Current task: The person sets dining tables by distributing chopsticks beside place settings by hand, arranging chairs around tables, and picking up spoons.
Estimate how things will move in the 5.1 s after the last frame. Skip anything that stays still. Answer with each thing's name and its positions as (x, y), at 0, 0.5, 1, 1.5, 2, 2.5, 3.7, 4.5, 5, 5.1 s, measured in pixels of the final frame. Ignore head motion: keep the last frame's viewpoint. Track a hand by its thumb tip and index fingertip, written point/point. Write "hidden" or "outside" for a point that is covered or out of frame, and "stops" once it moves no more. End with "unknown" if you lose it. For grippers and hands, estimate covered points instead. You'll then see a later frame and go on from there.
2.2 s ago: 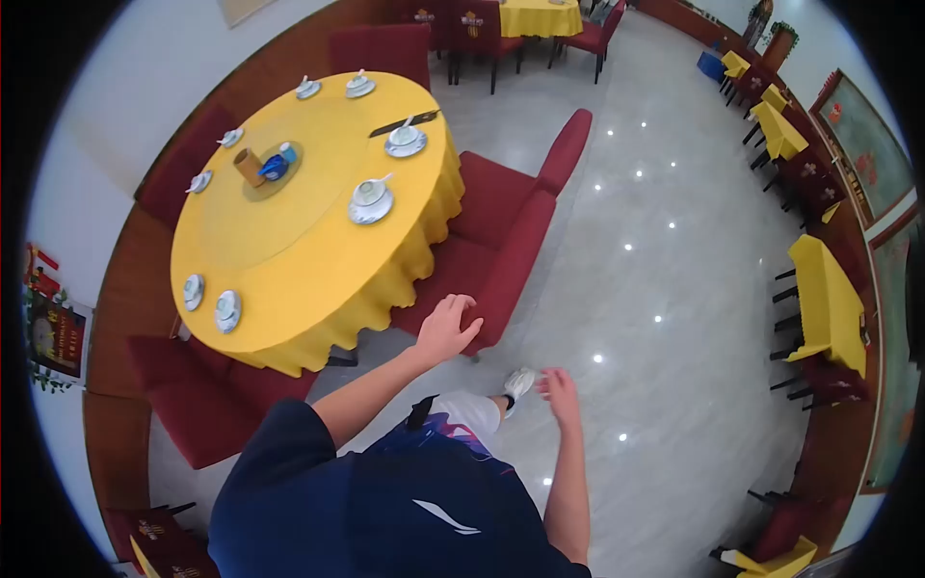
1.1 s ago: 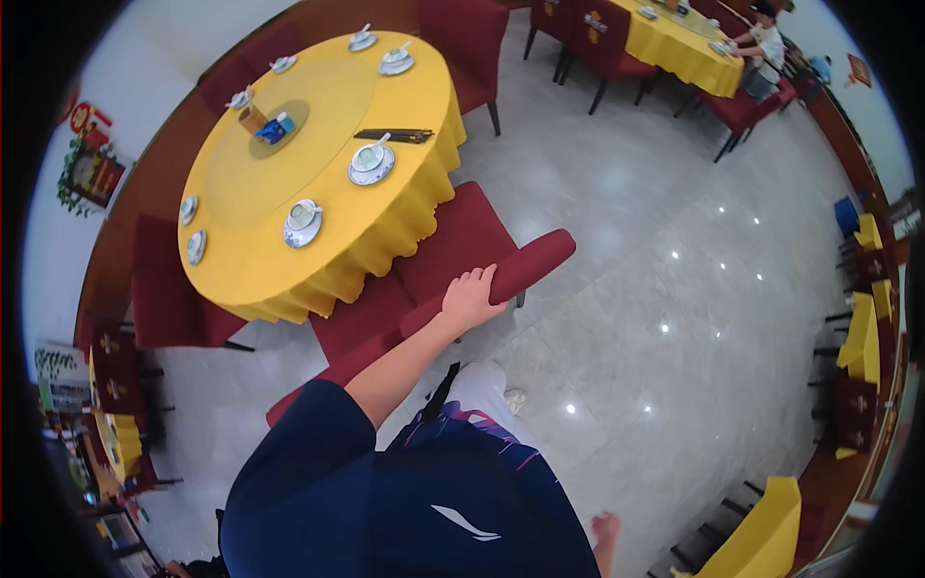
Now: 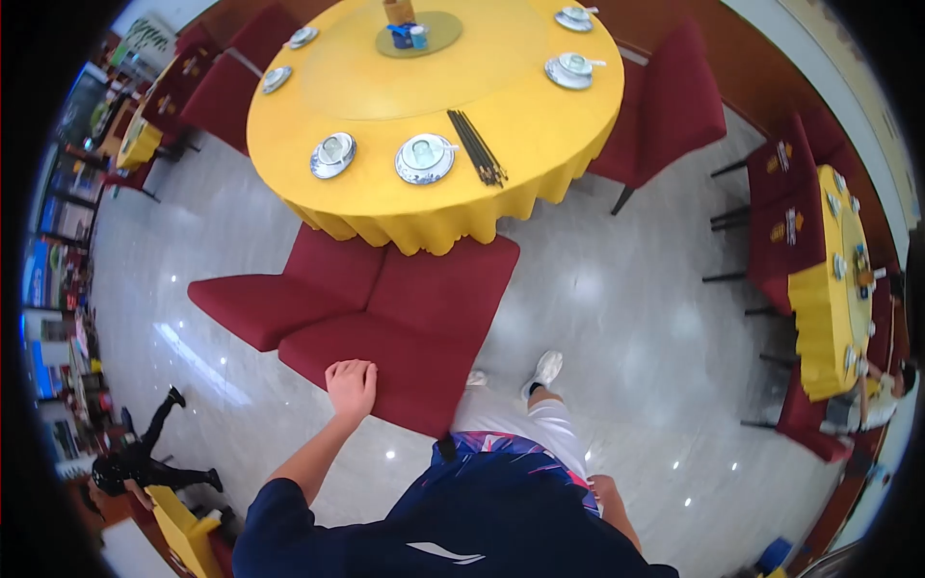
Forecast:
bundle of black chopsticks: (476, 147) (476, 147) (473, 139) (469, 142) (470, 148) (492, 146) (591, 131) (561, 98) (563, 79) (575, 79)
left hand: (374, 366)/(372, 366) (451, 286)/(437, 280) (500, 154)/(469, 158) (497, 155)/(474, 158) (499, 156)/(485, 164) (519, 154)/(508, 164) (617, 148)/(611, 158) (558, 88)/(554, 86) (584, 78)/(585, 82) (594, 72)/(597, 79)
right hand: (590, 474)/(587, 476) (670, 341)/(664, 342) (669, 310)/(664, 315) (663, 217)/(660, 224) (673, 159)/(671, 166) (670, 169)/(667, 175) (572, 96)/(589, 105) (548, 79)/(553, 77) (540, 55)/(554, 62) (544, 54)/(560, 62)

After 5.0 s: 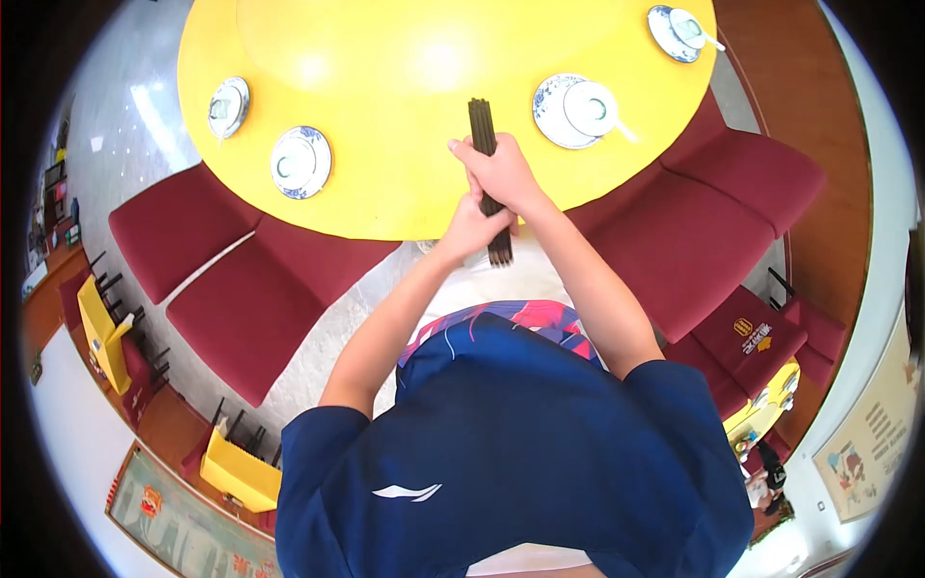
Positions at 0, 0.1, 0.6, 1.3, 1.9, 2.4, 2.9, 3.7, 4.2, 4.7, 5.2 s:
bundle of black chopsticks: (490, 181) (487, 214) (382, 284) (384, 299) (412, 274) (422, 270) (403, 306) (394, 314) (405, 303) (418, 290) (373, 368)
pair of black chopsticks: hidden hidden hidden (512, 235) (566, 129) (558, 117) (561, 126) stops
left hand: (512, 211)/(512, 214) (510, 239)/(512, 245) (410, 300)/(420, 281) (411, 308)/(420, 285) (432, 262)/(432, 248) (444, 261)/(441, 249) (421, 299)/(421, 283) (408, 301)/(406, 286) unknown
right hand: (454, 148)/(468, 173) (445, 166)/(461, 195) (435, 336)/(435, 330) (522, 291)/(516, 293) (579, 172)/(570, 178) (576, 164)/(571, 172) (559, 167)/(551, 174) (577, 170)/(573, 182) (602, 147)/(606, 153) (617, 174)/(627, 168) (432, 385)/(434, 381)

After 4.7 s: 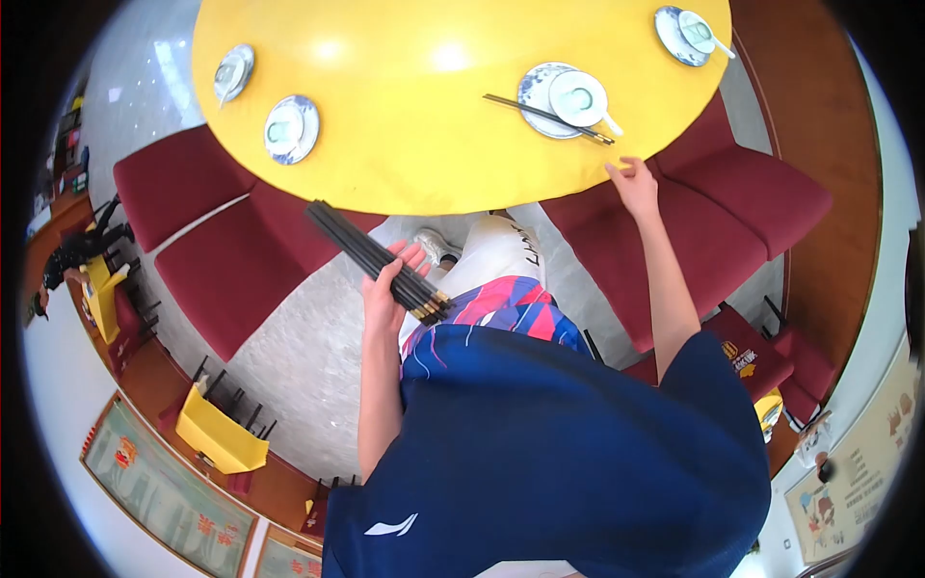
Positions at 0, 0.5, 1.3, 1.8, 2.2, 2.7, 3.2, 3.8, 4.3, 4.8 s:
bundle of black chopsticks: (377, 262) (328, 334) (288, 369) (266, 317) (249, 316) (238, 346) (215, 368) (209, 363) (187, 376) (164, 352)
pair of black chopsticks: hidden hidden (306, 347) (276, 299) (261, 200) (281, 139) (287, 133) stops
left hand: (399, 260)/(403, 244) (344, 340)/(350, 316) (301, 375)/(303, 361) (280, 317)/(284, 307) (256, 312)/(263, 308) (239, 336)/(244, 332) (219, 362)/(223, 358) (210, 359)/(218, 360) (189, 378)/(196, 371) (166, 354)/(172, 348)
right hand: (604, 169)/(616, 165) (384, 359)/(388, 357) (334, 386)/(339, 384) (313, 346)/(319, 351) (286, 240)/(293, 248) (290, 179)/(290, 187) (292, 175)/(295, 179) (243, 331)/(254, 331) (205, 400)/(211, 396) (183, 377)/(188, 376)

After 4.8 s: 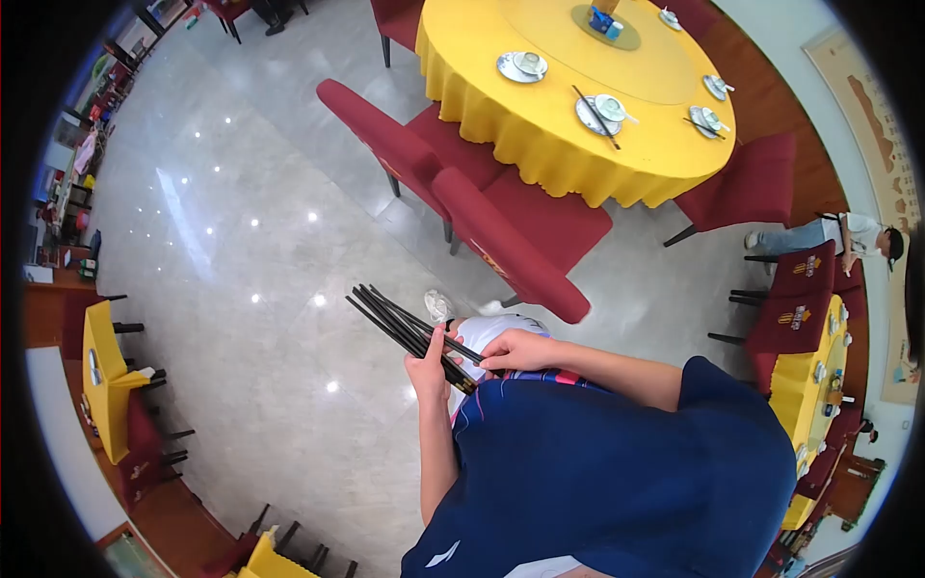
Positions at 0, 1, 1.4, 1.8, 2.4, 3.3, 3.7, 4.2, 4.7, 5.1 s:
bundle of black chopsticks: (412, 338) (299, 139) (274, 130) (288, 96) (298, 70) (290, 71) (296, 48) (274, 30) outside outside
pair of black chopsticks: (438, 334) (401, 130) (490, 67) (516, 68) (513, 70) (513, 60) stops
pair of black chopsticks: hidden hidden hidden hidden hidden hidden hidden (282, 24) outside outside
left hand: (437, 328)/(441, 326) (313, 131)/(323, 136) (282, 124)/(290, 125) (296, 92)/(302, 96) (307, 70)/(311, 75) (299, 72)/(303, 76) (302, 45)/(308, 50) (281, 24)/(286, 29) outside outside
right hand: (485, 367)/(488, 371) (393, 135)/(388, 144) (482, 81)/(476, 89) (506, 80)/(500, 84) (508, 78)/(520, 89) (504, 65)/(515, 69) (327, 43)/(332, 49) (274, 35)/(275, 43) outside/(302, 5) outside

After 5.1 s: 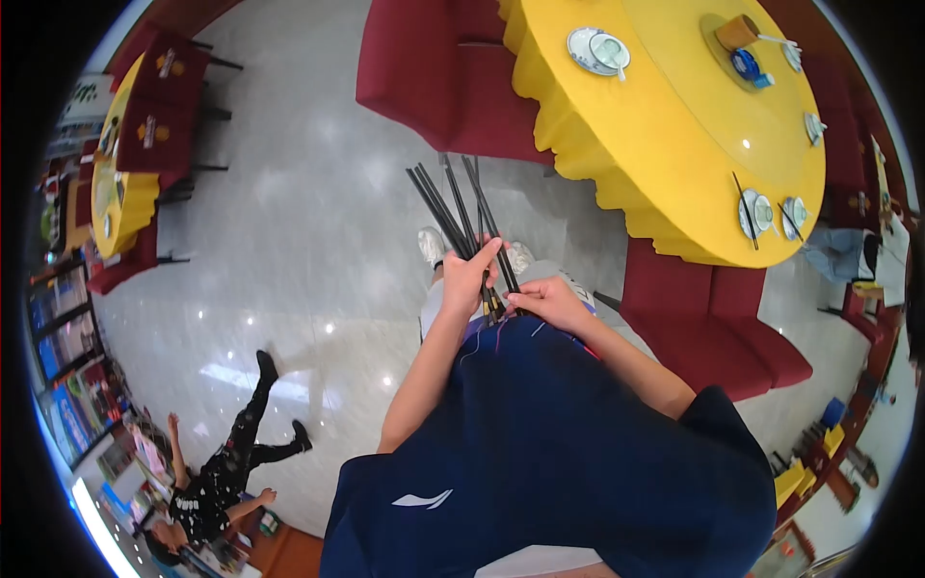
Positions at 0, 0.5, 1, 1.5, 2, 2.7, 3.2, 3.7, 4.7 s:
bundle of black chopsticks: (460, 240) (381, 174) (409, 75) (335, 45) (310, 18) outside outside outside outside
pair of black chopsticks: (491, 227) (412, 171) (483, 70) (587, 43) stops
left hand: (494, 240)/(495, 238) (407, 187)/(413, 190) (425, 79)/(428, 81) (359, 46)/(359, 50) (326, 12)/(333, 20) outside outside outside outside
right hand: (511, 297)/(509, 306) (403, 244)/(405, 258) (462, 117)/(458, 131) (574, 60)/(569, 68) (598, 80)/(596, 94) (273, 8)/(280, 11) outside outside outside

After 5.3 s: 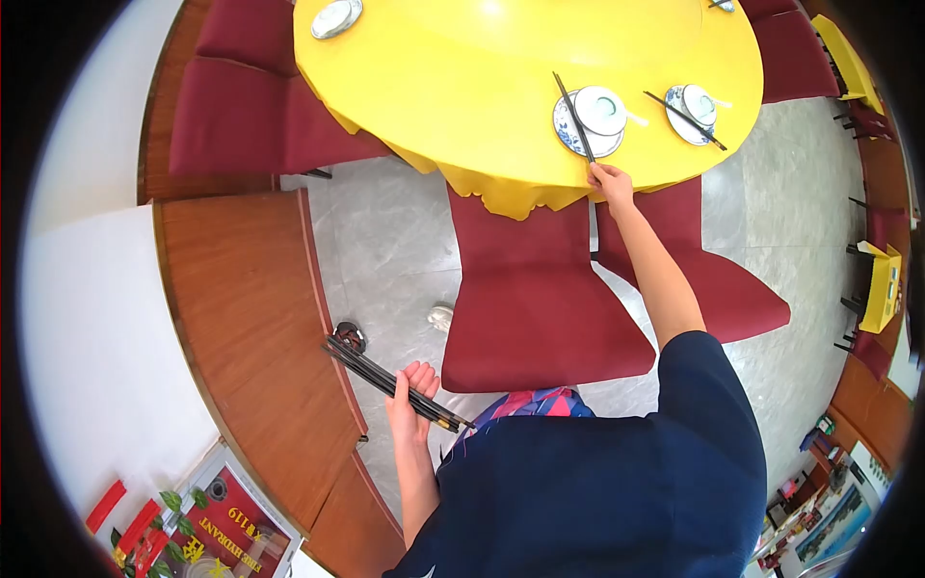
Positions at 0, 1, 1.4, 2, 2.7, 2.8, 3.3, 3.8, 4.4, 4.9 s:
bundle of black chopsticks: (397, 384) (267, 337) (236, 255) (217, 155) (210, 91) (207, 85) (200, 100) (196, 94) (210, 147) (279, 313)
pair of black chopsticks: hidden hidden (250, 245) (224, 149) (226, 77) (256, 52) (330, 18) stops
left hand: (394, 373)/(414, 365) (266, 342)/(283, 327) (244, 255)/(255, 246) (222, 152)/(231, 148) (212, 86)/(223, 82) (211, 80)/(221, 75) (208, 95)/(216, 95) (205, 88)/(213, 87) (208, 155)/(223, 154) (276, 329)/(298, 338)
right hand: (591, 165)/(589, 169) (295, 374)/(299, 371) (260, 285)/(265, 286) (225, 181)/(229, 188) (219, 99)/(220, 105) (244, 76)/(244, 81) (312, 37)/(314, 43) (313, 39)/(320, 48) (198, 187)/(203, 190) (263, 337)/(266, 331)

